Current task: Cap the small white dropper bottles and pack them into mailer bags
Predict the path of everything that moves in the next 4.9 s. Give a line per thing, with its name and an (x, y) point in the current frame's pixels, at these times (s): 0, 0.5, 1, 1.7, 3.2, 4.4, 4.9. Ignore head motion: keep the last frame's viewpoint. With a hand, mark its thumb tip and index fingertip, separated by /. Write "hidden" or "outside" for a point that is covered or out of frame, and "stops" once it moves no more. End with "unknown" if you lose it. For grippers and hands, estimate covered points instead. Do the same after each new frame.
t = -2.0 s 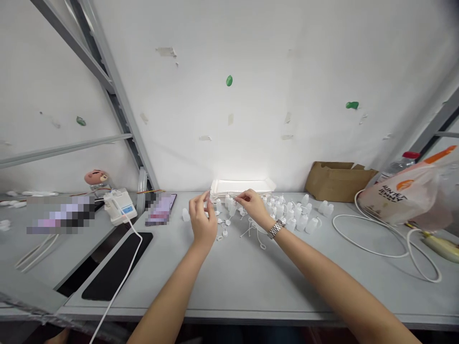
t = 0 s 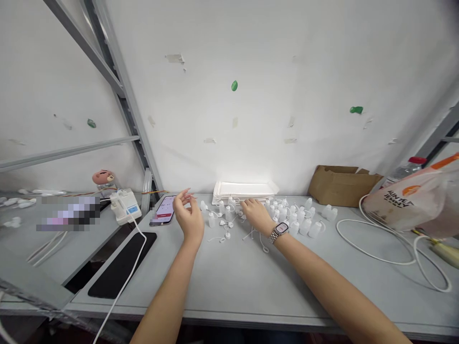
small white dropper bottle: hidden (253, 208) (246, 214) (245, 210) (242, 211) stops
small white bottle cap: hidden hidden (226, 230) (230, 209) (233, 208) stops
left hand: (192, 197)/(188, 190) (235, 218)/(230, 216) (227, 242)/(223, 239) (229, 206)/(227, 207) (234, 206)/(231, 205) (237, 208)/(236, 205) (237, 207)/(236, 206)
right hand: (247, 209)/(242, 208) (261, 201)/(255, 200) (253, 207)/(249, 207) (255, 208)/(252, 206) (247, 214)/(248, 211) (246, 218)/(245, 223) (245, 220)/(246, 226)

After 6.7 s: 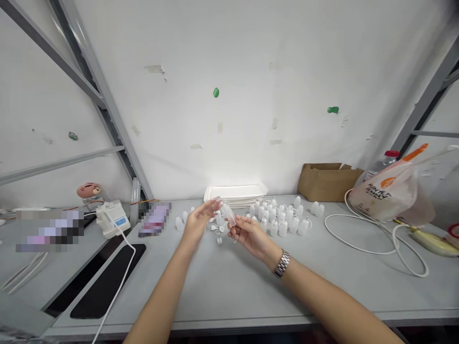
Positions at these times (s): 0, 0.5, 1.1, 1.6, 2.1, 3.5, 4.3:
small white dropper bottle: (228, 213) (238, 206) (240, 205) (239, 207) (237, 208) (223, 220) (226, 218)
small white dropper bottle: hidden hidden (197, 224) (187, 231) stops
left hand: (213, 205)/(216, 200) (188, 215)/(191, 210) (210, 233)/(216, 227) (211, 233)/(216, 233) (210, 232)/(215, 231) (217, 212)/(216, 211) (221, 214)/(222, 214)
right hand: (236, 218)/(233, 224) (243, 211)/(242, 215) (245, 208)/(244, 212) (244, 210)/(242, 215) (242, 211)/(242, 216) (230, 224)/(228, 228) (235, 218)/(232, 227)

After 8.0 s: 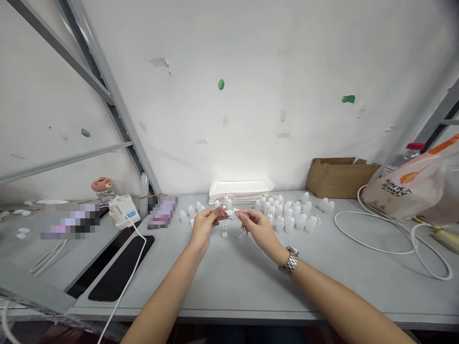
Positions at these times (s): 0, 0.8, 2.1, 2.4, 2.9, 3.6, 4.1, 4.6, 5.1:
small white dropper bottle: (231, 213) (231, 214) (232, 214) (232, 213) (232, 215) (234, 214) (237, 218) (242, 209) (246, 201)
left hand: (223, 206)/(225, 210) (223, 205)/(225, 210) (217, 201)/(225, 208) (217, 202)/(223, 207) (226, 209)/(226, 210) (227, 210)/(225, 206) (231, 214)/(231, 212) (239, 222)/(242, 223) (208, 199)/(206, 195)
right hand: (238, 212)/(235, 217) (237, 213)/(234, 218) (238, 212)/(235, 217) (239, 211)/(236, 217) (239, 212)/(235, 219) (234, 219)/(230, 213) (236, 223)/(235, 218) (234, 225)/(233, 225) (240, 205)/(241, 206)

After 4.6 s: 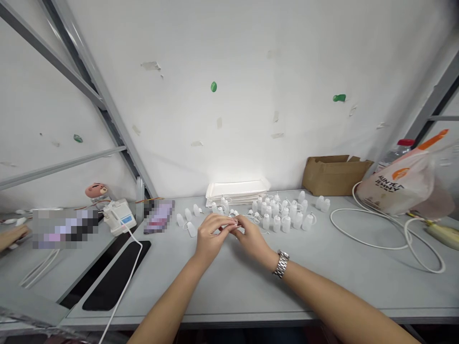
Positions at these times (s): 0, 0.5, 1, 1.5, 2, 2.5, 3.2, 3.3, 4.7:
small white dropper bottle: (191, 229) (191, 229) (191, 229) (191, 229) (191, 222) (200, 218) (193, 236) (193, 235) (197, 224)
left hand: (235, 224)/(238, 224) (203, 202)/(202, 197) (185, 200)/(182, 198) (172, 207)/(167, 204) (187, 219)/(182, 213) (186, 220)/(184, 217) (187, 220)/(185, 219) (187, 220)/(185, 219) (184, 214)/(181, 218)
right hand: (231, 227)/(230, 226) (237, 206)/(238, 208) (238, 205)/(236, 202) (217, 218)/(209, 212) (202, 227)/(195, 226) (200, 221)/(198, 217) (199, 238)/(190, 223) (199, 240)/(191, 231) (197, 230)/(199, 229)

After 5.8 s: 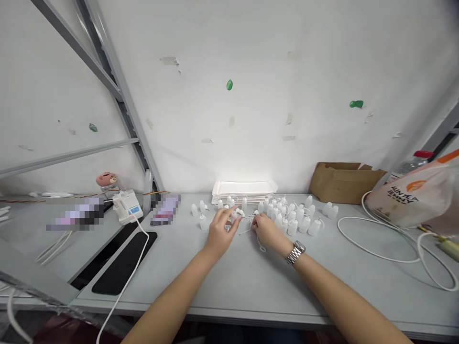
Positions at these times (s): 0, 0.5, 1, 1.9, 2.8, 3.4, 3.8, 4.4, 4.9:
small white dropper bottle: (234, 215) (236, 215) (237, 215) (238, 214) (240, 215) (240, 215) (202, 197) (213, 199) (217, 201)
white cap with thin tether: (251, 224) (246, 218) (243, 214) (244, 212) (244, 215) (243, 216) (249, 213) (235, 219) (229, 227)
left hand: (237, 218)/(239, 207) (241, 218)/(242, 210) (245, 221)/(239, 203) (245, 221)/(239, 205) (241, 219)/(242, 208) (240, 224)/(244, 213) (205, 198)/(202, 190) (215, 201)/(211, 193) (219, 203)/(215, 195)
right hand: (257, 227)/(253, 227) (250, 213)/(250, 213) (248, 212)/(247, 210) (248, 213)/(244, 209) (248, 212)/(242, 218) (243, 216)/(241, 220) (251, 210)/(245, 210) (234, 219)/(233, 222) (231, 227)/(229, 231)

